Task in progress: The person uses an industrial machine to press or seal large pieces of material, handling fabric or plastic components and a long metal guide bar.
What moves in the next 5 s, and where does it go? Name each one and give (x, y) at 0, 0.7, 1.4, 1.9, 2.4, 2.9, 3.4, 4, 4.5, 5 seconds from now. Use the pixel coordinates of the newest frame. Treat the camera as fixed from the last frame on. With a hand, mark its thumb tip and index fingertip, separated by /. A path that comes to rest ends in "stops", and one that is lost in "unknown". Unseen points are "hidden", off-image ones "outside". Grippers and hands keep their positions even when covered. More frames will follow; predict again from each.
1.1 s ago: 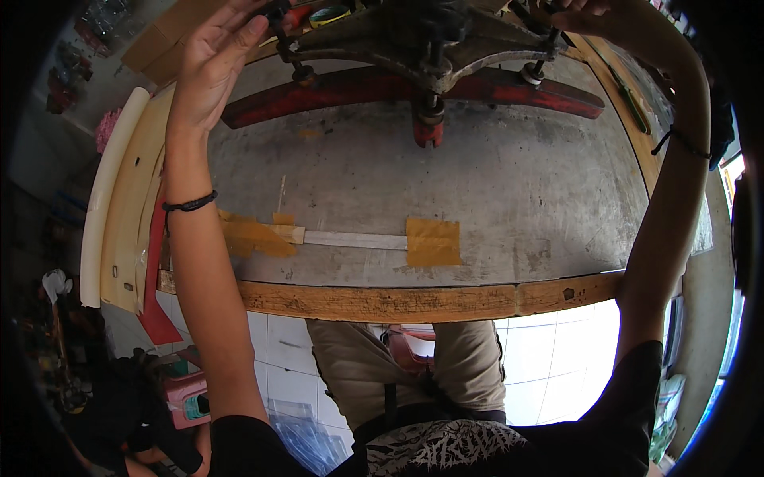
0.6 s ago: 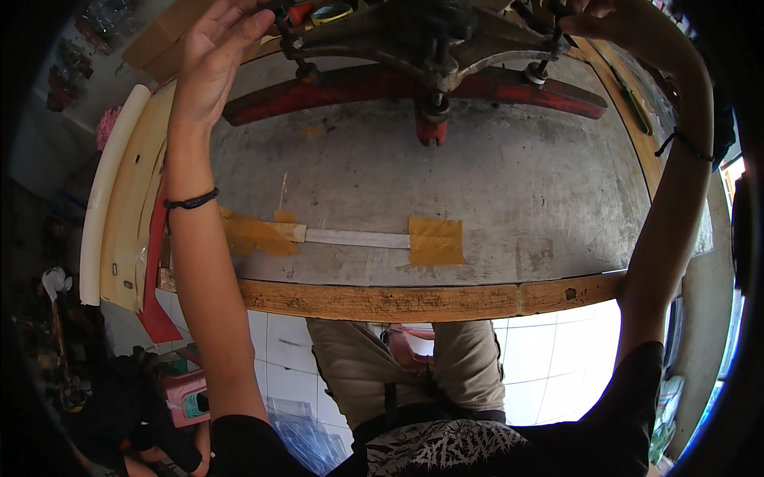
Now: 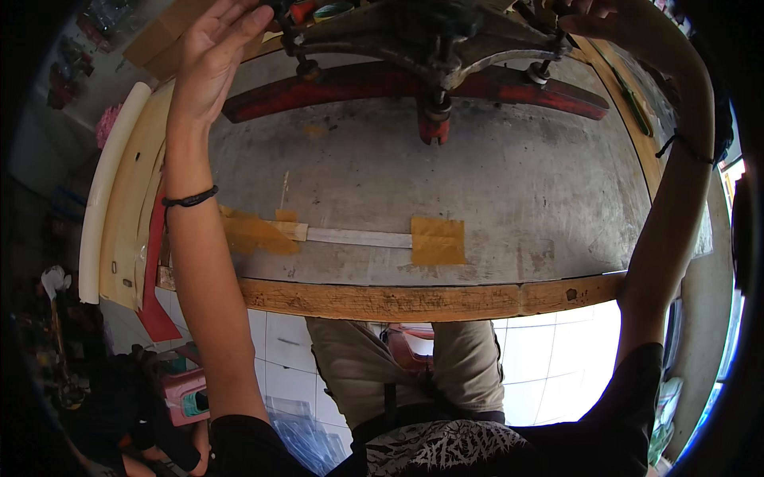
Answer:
black adjustment screw knob: (279, 6) (278, 8) (273, 8) (278, 9) (278, 6) (275, 4) (271, 8) (272, 8) (279, 24) (281, 22)
left hand: (266, 5)/outside (264, 8)/outside outside (245, 6)/outside (254, 3)/outside outside outside (214, 1)/outside outside outside
right hand: (551, 33)/(570, 6) (549, 35)/(570, 6) (548, 22)/(564, 2) (552, 22)/(563, 4) (552, 23)/(572, 5) (551, 20)/(572, 3) (551, 5)/outside outside (551, 7)/outside (544, 12)/(557, 0)

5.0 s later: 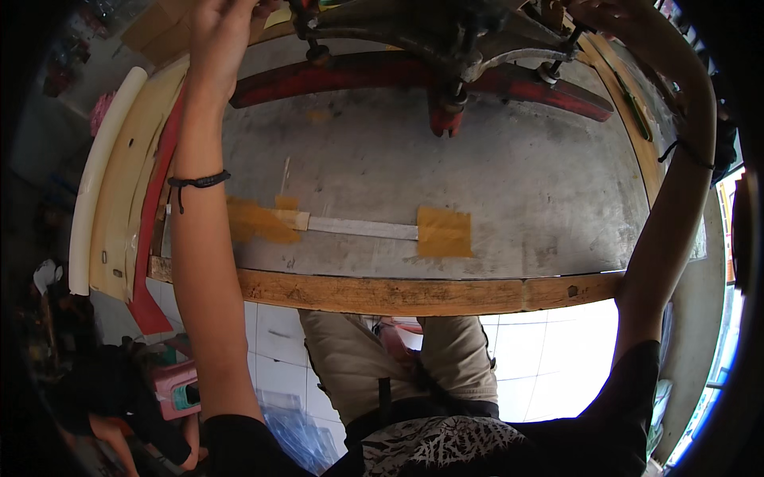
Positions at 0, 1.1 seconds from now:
black adjustment screw knob: (292, 4) outside

